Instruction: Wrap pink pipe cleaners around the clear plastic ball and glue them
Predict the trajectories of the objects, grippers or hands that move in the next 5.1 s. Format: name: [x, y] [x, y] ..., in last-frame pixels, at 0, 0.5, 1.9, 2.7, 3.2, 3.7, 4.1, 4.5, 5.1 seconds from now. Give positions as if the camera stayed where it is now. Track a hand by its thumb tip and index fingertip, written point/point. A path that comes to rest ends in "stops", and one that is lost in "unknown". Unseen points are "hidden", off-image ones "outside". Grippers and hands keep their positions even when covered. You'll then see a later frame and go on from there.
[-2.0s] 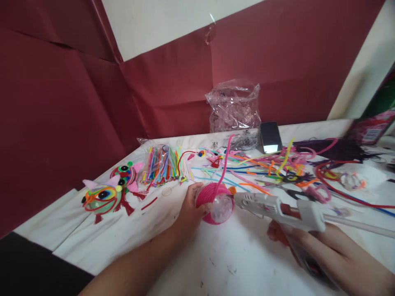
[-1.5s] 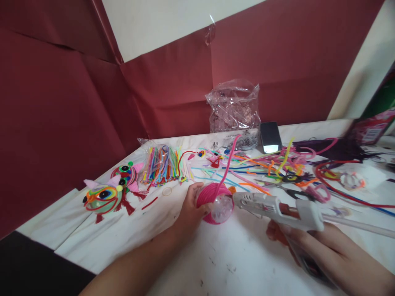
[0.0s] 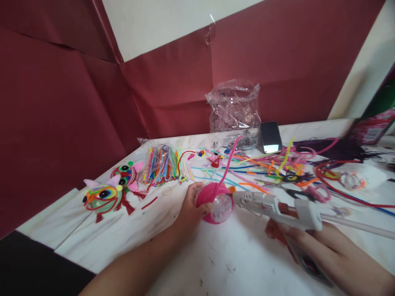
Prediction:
white hot glue gun: [284, 212] [279, 224] [279, 230] outside [387, 221] [365, 220] stops
left hand: [212, 204]/[203, 186] [215, 204]/[204, 186] [215, 205]/[204, 187] [206, 194]/[198, 181] [211, 204]/[202, 186] [215, 211]/[204, 188] [217, 214]/[206, 188] stops
right hand: [279, 220]/[276, 239] [277, 239]/[264, 241] [280, 249]/[266, 238] outside unknown

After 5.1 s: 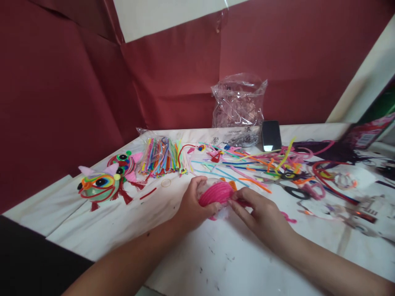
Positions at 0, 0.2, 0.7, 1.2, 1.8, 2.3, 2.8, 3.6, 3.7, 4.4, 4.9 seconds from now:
right hand: [233, 201]/[232, 205] [233, 202]/[233, 206] [231, 204]/[232, 206] [232, 202]/[234, 208] [233, 202]/[232, 208] [231, 205]/[231, 208] [232, 204]/[232, 210] [233, 203]/[233, 209] [233, 204]/[233, 210] [233, 205]/[238, 214] [242, 192]/[240, 194]

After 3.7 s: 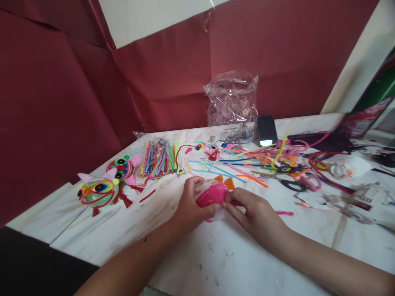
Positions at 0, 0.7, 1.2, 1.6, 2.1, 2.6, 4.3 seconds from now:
clear plastic ball wrapped in pink pipe cleaners: [212, 198] [211, 199] [208, 198] [204, 192] [212, 196] [212, 196] hidden
left hand: [218, 207]/[204, 183] [218, 206]/[206, 182] [211, 199]/[201, 179] [199, 184]/[194, 175] [214, 208]/[204, 179] [207, 195]/[200, 177] unknown
right hand: [227, 201]/[228, 207] [228, 202]/[234, 210] [235, 189]/[234, 191] [233, 193]/[228, 194] [224, 195]/[219, 181] [230, 181]/[222, 177] [245, 176]/[245, 186]

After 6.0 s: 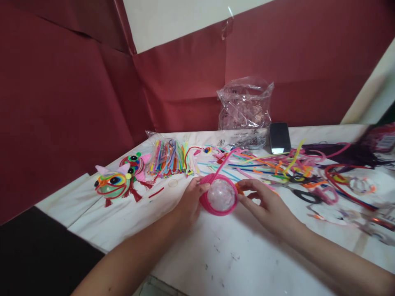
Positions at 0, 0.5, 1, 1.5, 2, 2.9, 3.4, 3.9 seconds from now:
clear plastic ball wrapped in pink pipe cleaners: [218, 195] [223, 200] [225, 200] [224, 200] [218, 194] [226, 202] [227, 203] hidden
left hand: [211, 184]/[208, 180] [223, 199]/[211, 183] [225, 201]/[214, 183] [229, 210]/[215, 182] [224, 208]/[213, 178] [222, 195]/[221, 184] [222, 198]/[220, 185] unknown
right hand: [238, 194]/[237, 189] [229, 206]/[233, 184] [231, 203]/[230, 187] [231, 201]/[230, 188] [233, 195]/[230, 187] [228, 206]/[231, 180] [231, 201]/[228, 181] [276, 167]/[265, 154]

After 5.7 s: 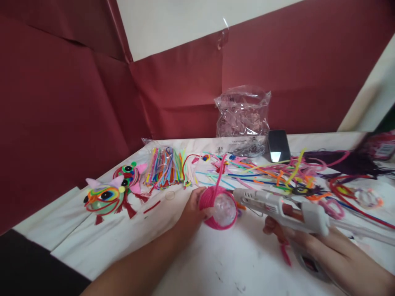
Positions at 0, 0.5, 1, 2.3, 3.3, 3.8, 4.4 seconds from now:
white hot glue gun: [289, 214] [280, 224] [278, 226] [280, 214] [282, 214] [283, 212] [288, 216]
left hand: [215, 210]/[209, 190] [217, 212]/[208, 191] [218, 214]/[209, 191] [218, 213]/[210, 191] [219, 214]/[210, 191] [218, 213]/[210, 191] [218, 220]/[205, 187]
right hand: [287, 228]/[270, 233] [282, 242]/[261, 237] [281, 246]/[257, 229] [283, 224]/[277, 241] [284, 226]/[282, 246] [285, 223]/[280, 240] [291, 227]/[292, 248]

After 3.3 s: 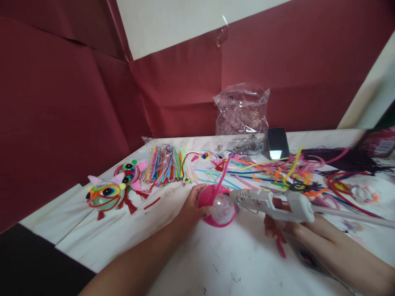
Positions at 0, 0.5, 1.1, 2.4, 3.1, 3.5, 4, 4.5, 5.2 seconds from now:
clear plastic ball wrapped in pink pipe cleaners: [217, 206] [217, 205] [211, 199] [212, 201] stops
right hand: [278, 219]/[276, 238] [279, 216]/[274, 234] [283, 219]/[285, 240] unknown

